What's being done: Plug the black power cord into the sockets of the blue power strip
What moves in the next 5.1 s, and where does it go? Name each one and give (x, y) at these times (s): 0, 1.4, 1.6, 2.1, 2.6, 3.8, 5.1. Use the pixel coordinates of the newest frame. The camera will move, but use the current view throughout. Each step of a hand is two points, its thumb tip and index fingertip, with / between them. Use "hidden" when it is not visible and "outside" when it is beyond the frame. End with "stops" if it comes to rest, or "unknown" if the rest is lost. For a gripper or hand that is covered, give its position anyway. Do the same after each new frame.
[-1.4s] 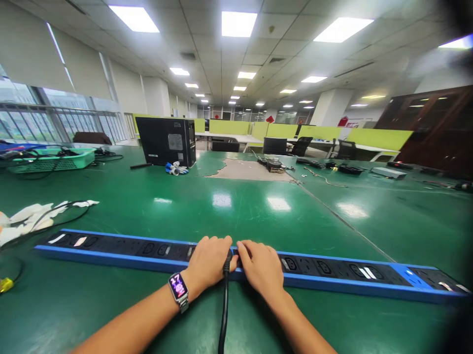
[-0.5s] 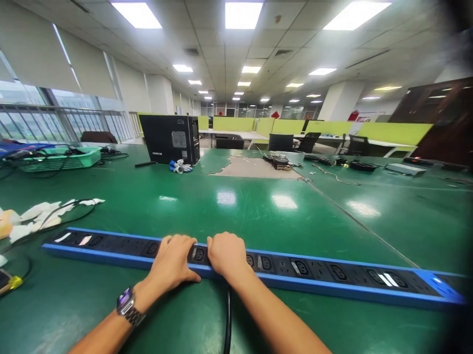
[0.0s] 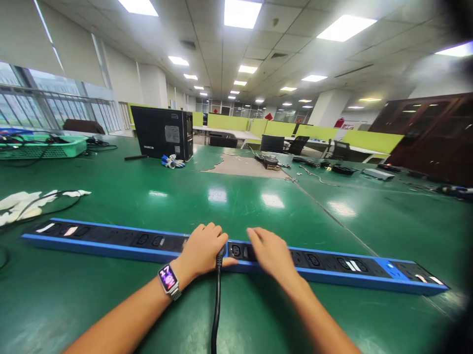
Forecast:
black power cord with plug: (219, 277) (213, 268) (215, 267) (218, 272) (219, 280) (220, 267) (221, 272)
left hand: (234, 261)/(221, 247) (233, 238)/(221, 241) (229, 239)/(220, 240) (233, 259)/(224, 244) (213, 267)/(207, 243) (215, 263)/(211, 239) (213, 264)/(213, 240)
right hand: (249, 231)/(247, 237) (277, 242)/(278, 250) (277, 241)/(278, 250) (275, 240)/(275, 246) (201, 225)/(207, 233) (235, 254)/(225, 245) (213, 246)/(217, 247)

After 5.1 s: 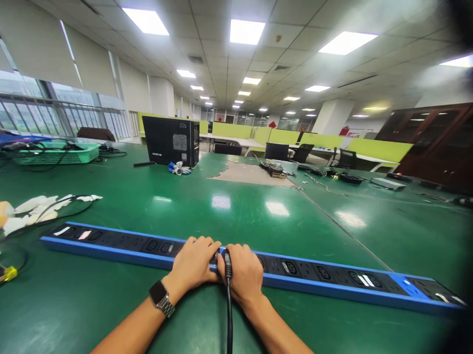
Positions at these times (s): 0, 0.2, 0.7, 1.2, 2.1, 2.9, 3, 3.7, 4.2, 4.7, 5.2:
black power cord with plug: (228, 281) (265, 279) (297, 290) (304, 287) (291, 290) (282, 279) (285, 281) (297, 276) (213, 281) (166, 278) (169, 277)
left hand: (221, 272)/(221, 248) (223, 281)/(221, 248) (224, 283)/(221, 247) (224, 280)/(220, 247) (222, 282)/(220, 247) (225, 281)/(223, 247) (229, 283)/(225, 246) (268, 294)/(251, 248) (212, 245)/(207, 241) (189, 250)/(188, 244) (196, 224)/(190, 239)
right hand: (221, 254)/(224, 255) (247, 245)/(244, 247) (272, 258)/(275, 256) (275, 258)/(275, 256) (273, 270)/(271, 256) (278, 244)/(269, 249) (288, 268)/(281, 253) (270, 250)/(269, 250) (265, 261)/(261, 268) (261, 260)/(260, 279) (257, 263)/(266, 283)

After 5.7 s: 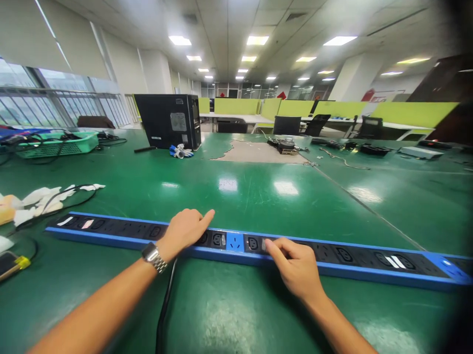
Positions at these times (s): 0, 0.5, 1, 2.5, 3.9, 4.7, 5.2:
black power cord with plug: (172, 273) (175, 263) (215, 264) (235, 274) (264, 274) (321, 293) (322, 284)
left hand: (213, 209)/(204, 232) (190, 248)/(189, 229) (237, 237)/(235, 229) (245, 224)/(247, 233) (262, 267)/(256, 244) (245, 252)/(240, 234) (245, 253)/(241, 236)
right hand: (268, 243)/(275, 263) (268, 242)/(273, 260) (266, 241)/(272, 259) (282, 238)/(281, 252) (254, 285)/(250, 258) (285, 241)/(293, 250) (282, 237)/(292, 248)

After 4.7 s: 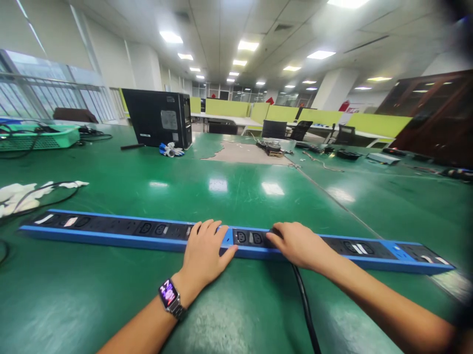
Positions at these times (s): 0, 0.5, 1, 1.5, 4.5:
black power cord with plug: (299, 276) (300, 268) (309, 256) (308, 257) (287, 267)
right hand: (270, 233)/(276, 241) (267, 229)/(275, 239) (272, 226)/(272, 240) (268, 231)/(273, 243) (263, 240)/(268, 229)

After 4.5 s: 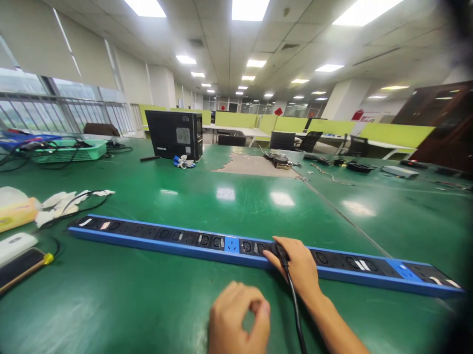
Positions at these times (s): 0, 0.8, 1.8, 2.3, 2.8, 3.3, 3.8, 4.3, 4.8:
black power cord with plug: (289, 276) (287, 273) (287, 271) (298, 276) (267, 272) (177, 267) (178, 263) (182, 261) (179, 266)
right hand: (267, 250)/(273, 240) (270, 247)/(272, 244) (270, 246)/(271, 243) (275, 253)/(277, 242) (272, 257)/(276, 238) (269, 251)/(270, 247) (271, 251)/(271, 251) stops

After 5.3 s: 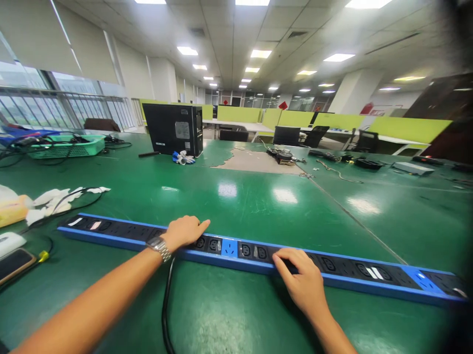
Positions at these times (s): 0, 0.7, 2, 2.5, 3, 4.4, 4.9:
black power cord with plug: (170, 270) (177, 265) (232, 269) (231, 268) (233, 271) (254, 261) (238, 265)
left hand: (212, 219)/(199, 235) (199, 217)/(200, 225) (238, 245)/(232, 239) (231, 260)/(223, 227) (224, 257)/(218, 233) stops
right hand: (276, 256)/(275, 260) (265, 246)/(269, 239) (267, 247)/(269, 241) (250, 234)/(251, 231) (220, 225)/(222, 236) (230, 234)/(231, 238) (223, 236)/(227, 238)

